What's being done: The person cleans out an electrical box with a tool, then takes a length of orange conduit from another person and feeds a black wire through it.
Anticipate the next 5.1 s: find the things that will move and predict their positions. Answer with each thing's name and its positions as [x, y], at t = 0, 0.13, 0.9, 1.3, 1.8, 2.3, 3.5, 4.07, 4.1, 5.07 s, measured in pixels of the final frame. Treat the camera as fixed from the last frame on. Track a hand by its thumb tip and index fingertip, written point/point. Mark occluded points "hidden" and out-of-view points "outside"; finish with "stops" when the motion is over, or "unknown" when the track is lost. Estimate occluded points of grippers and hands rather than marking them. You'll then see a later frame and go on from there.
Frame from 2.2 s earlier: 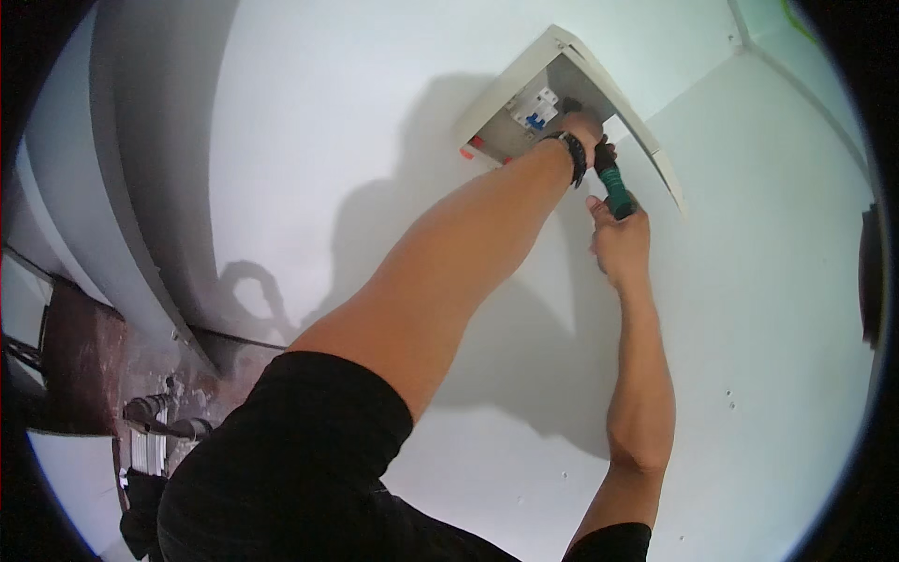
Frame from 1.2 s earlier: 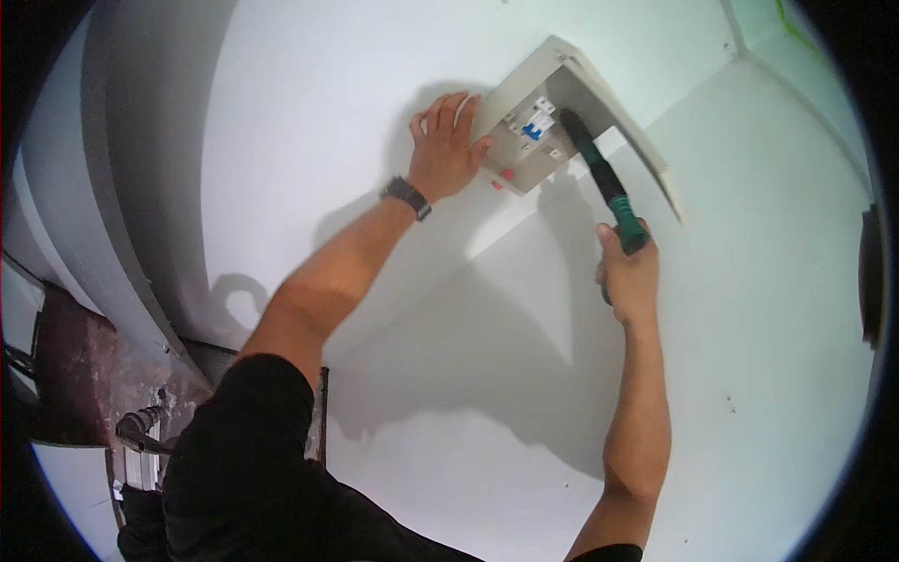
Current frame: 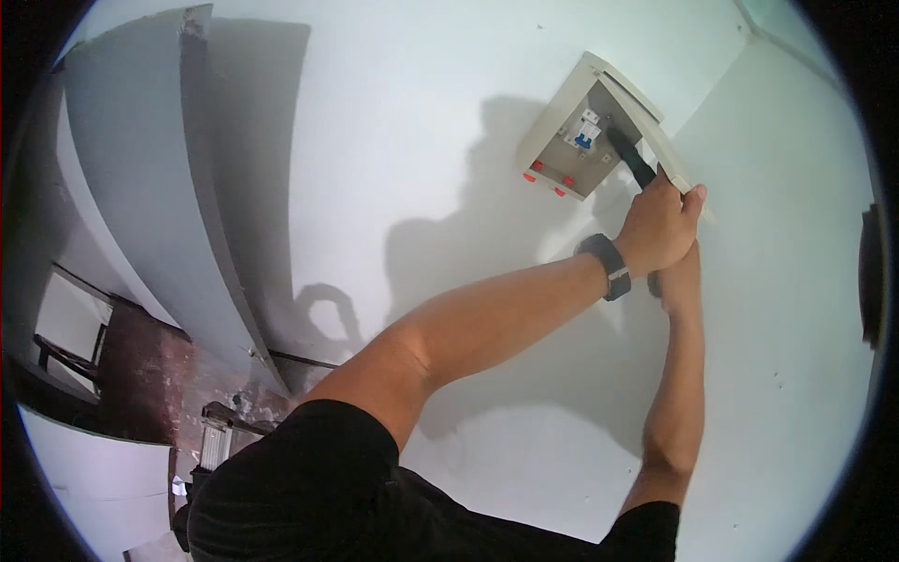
green and black hand tool: [641, 170] [627, 188] [461, 512] [419, 524] [421, 535] [447, 476] hidden hidden hidden hidden
beige electrical box lid: [653, 138] [645, 131] [611, 167] [576, 132] [580, 125] [580, 125] [606, 154] [657, 145] [657, 146] [601, 135]
left hand: [700, 190]/[683, 191] [695, 186]/[679, 179] [600, 206]/[602, 210] [544, 180]/[536, 195] [547, 208]/[547, 213] [473, 449]/[466, 457] [581, 202]/[571, 193] [649, 147]/[640, 152] [645, 152]/[637, 154] [569, 134]/[571, 105]
right hand: [660, 224]/[664, 221] [650, 259]/[650, 271] [444, 529]/[453, 539] [403, 538]/[413, 546] [403, 544]/[409, 551] [432, 494]/[445, 501] outside outside outside outside

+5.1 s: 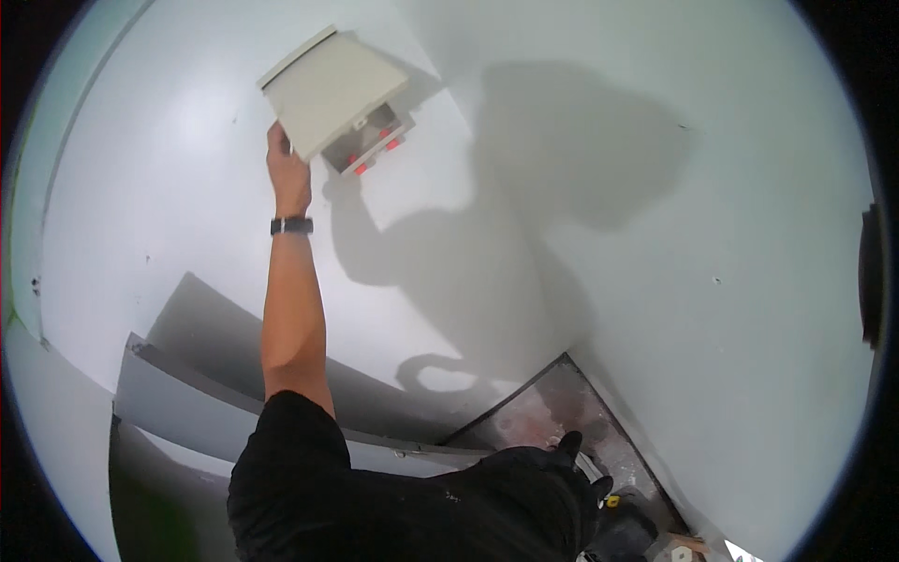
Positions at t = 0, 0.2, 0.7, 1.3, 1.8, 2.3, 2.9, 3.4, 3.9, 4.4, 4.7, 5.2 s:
beige electrical box lid: [334, 91] [332, 111] [334, 113] [336, 106] [343, 113] [351, 119] [351, 119] [355, 108] [304, 53] [329, 64] [342, 70] [342, 70]
left hand: [309, 130]/[293, 116] [314, 159]/[289, 144] [322, 179]/[307, 148] [330, 128]/[311, 143] [325, 133]/[314, 146] [541, 466]/[540, 464] [535, 404]/[534, 401] [372, 170]/[339, 162] [268, 75]/[276, 72] [274, 106]/[257, 83] [384, 223]/[378, 197] [527, 405]/[532, 399]
right hand: [659, 560]/[661, 559] [662, 529]/[663, 529] [657, 482]/[657, 482] [657, 501]/[662, 493] [665, 503]/[663, 507] [621, 561]/[624, 560] [624, 532]/[625, 533] [650, 515]/[651, 510] [609, 546]/[609, 545] [601, 557]/[600, 554] outside outside

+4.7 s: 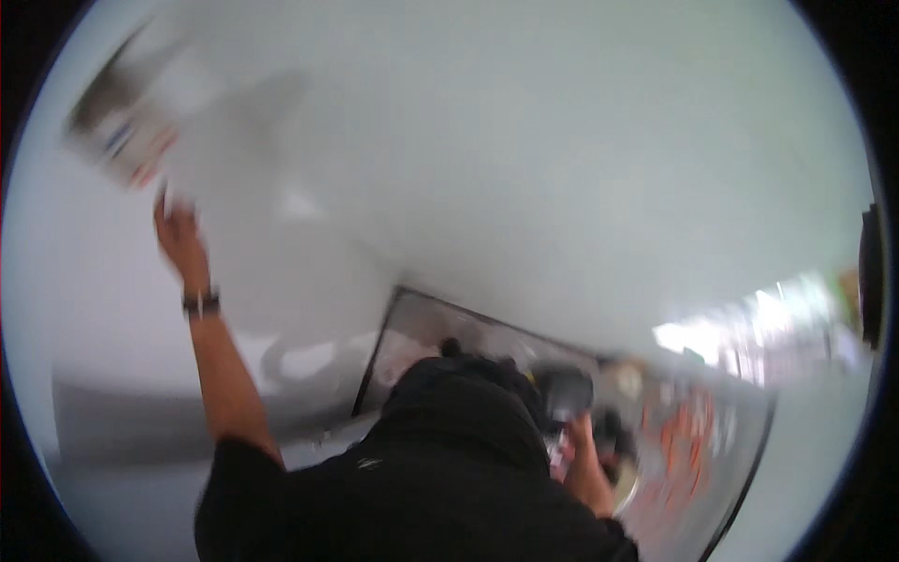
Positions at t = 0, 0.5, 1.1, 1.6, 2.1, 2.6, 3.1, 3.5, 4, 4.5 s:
left hand: [178, 204]/[167, 184] [386, 326]/[388, 320] [391, 343]/[388, 343] [429, 328]/[426, 331] [441, 329]/[434, 327] [490, 339]/[485, 338] [450, 330]/[447, 325] [417, 352]/[420, 345] [450, 337]/[453, 332] [413, 349]/[413, 350]
right hand: [564, 418]/[567, 409] [578, 444]/[603, 450] [587, 436]/[611, 447] [549, 415]/[557, 418] [524, 432]/[521, 440] [577, 441]/[571, 446] [860, 216]/[861, 217] unknown

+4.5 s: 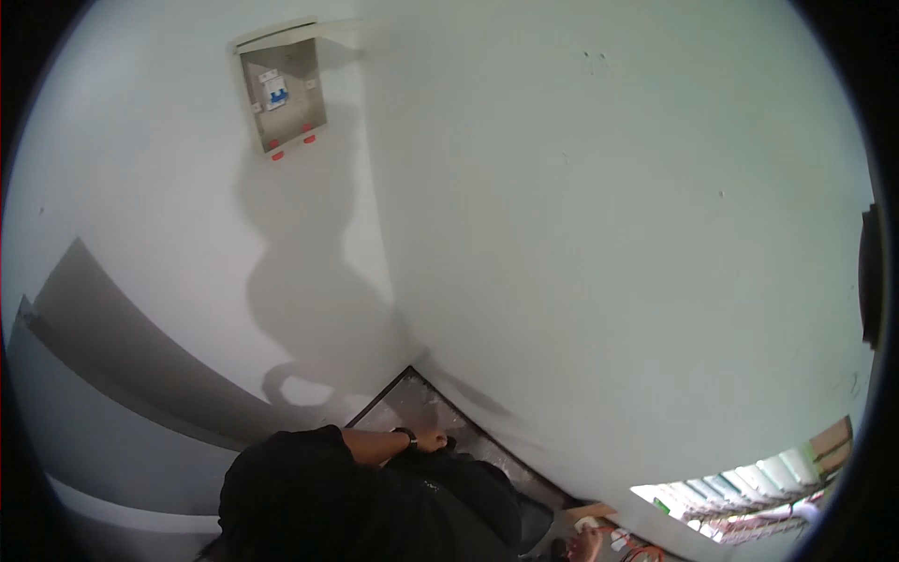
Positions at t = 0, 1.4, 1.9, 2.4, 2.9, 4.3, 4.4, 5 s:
black wires: hidden [607, 532] [630, 491] [626, 463] [609, 469] [552, 420] [555, 420] [642, 442]
orange flexible conduit: [639, 552] [639, 552] [639, 552] [639, 552] [639, 552] [684, 553] [691, 546] [705, 461]
left hand: [448, 442]/[446, 443] [581, 492]/[580, 488] [619, 486]/[611, 488] [621, 445]/[611, 446] [601, 449]/[599, 450] [538, 402]/[532, 398] [534, 399]/[530, 395] [627, 441]/[635, 439]
right hand: [586, 524]/[586, 525] [580, 530]/[591, 531] [588, 533]/[584, 528] outside outside [661, 538]/[661, 535] [665, 532]/[665, 529] [678, 452]/[673, 450]

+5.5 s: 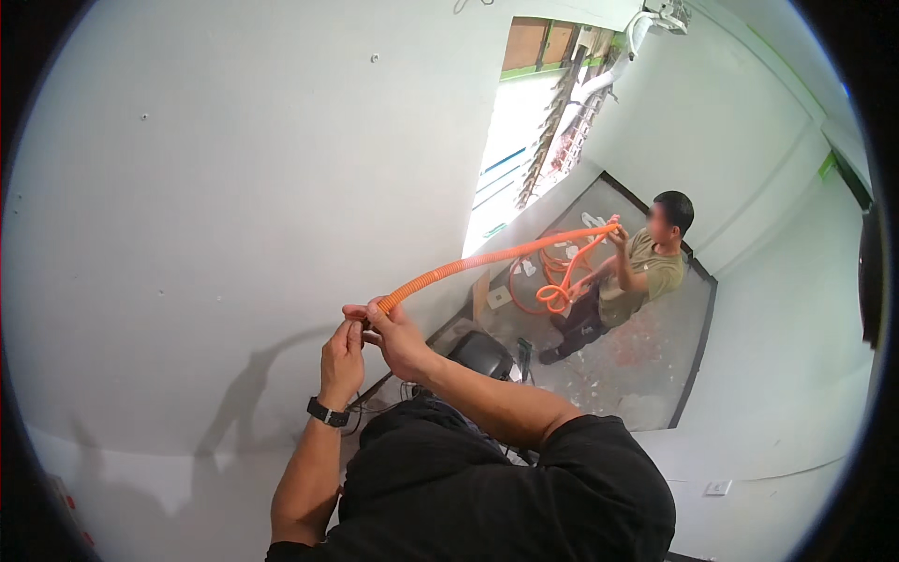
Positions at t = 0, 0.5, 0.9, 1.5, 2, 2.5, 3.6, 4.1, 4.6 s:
black wires: [358, 386] [370, 360] [366, 343] [342, 390] [321, 396] [321, 418] hidden [395, 328] [408, 330]
orange flexible conduit: [471, 261] [474, 248] [435, 243] [446, 270] [460, 283] [453, 333] [461, 280] [483, 259] [493, 254]
left hand: [357, 324]/[364, 330] [344, 295]/[366, 309] [343, 289]/[358, 308] [324, 298]/[324, 292] [318, 366]/[322, 365] [311, 372]/[319, 373] [375, 317]/[377, 322] [387, 332]/[389, 340] [396, 297]/[393, 318]
right hand: [373, 303]/[368, 308] [356, 288]/[351, 293] [386, 299]/[383, 295] [356, 304]/[371, 294] [355, 343]/[355, 333] [340, 371]/[348, 366] [408, 300]/[401, 314] [427, 278]/[422, 284] [461, 272]/[450, 276]

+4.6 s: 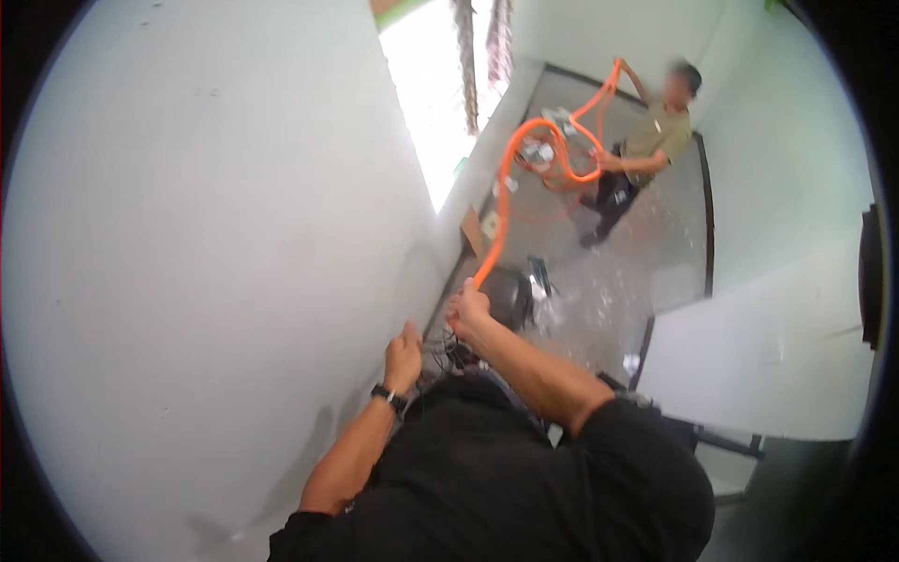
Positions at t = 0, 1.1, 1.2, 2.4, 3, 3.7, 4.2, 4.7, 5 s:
black wires: [442, 351] [400, 346] [377, 342] [421, 377] [425, 325] [418, 349] [371, 421] [383, 441] [395, 408]
orange flexible conduit: [503, 211] [396, 257] [392, 262] [475, 325] [472, 201] [441, 222] [379, 260] [393, 362] [430, 317]
left hand: [408, 322]/[418, 345] [396, 350]/[391, 358] [386, 350]/[383, 361] [409, 356]/[413, 344] [419, 357]/[421, 356] [403, 327]/[418, 328] [363, 323]/[392, 312] [367, 377]/[372, 358] [357, 364]/[366, 359]
right hand: [470, 250]/[459, 262] [408, 265]/[401, 281] [395, 264]/[385, 282] [428, 314]/[425, 322] [456, 267]/[449, 266] [420, 285]/[413, 291] [377, 327]/[369, 313] [380, 380]/[380, 370] [391, 359]/[391, 362]

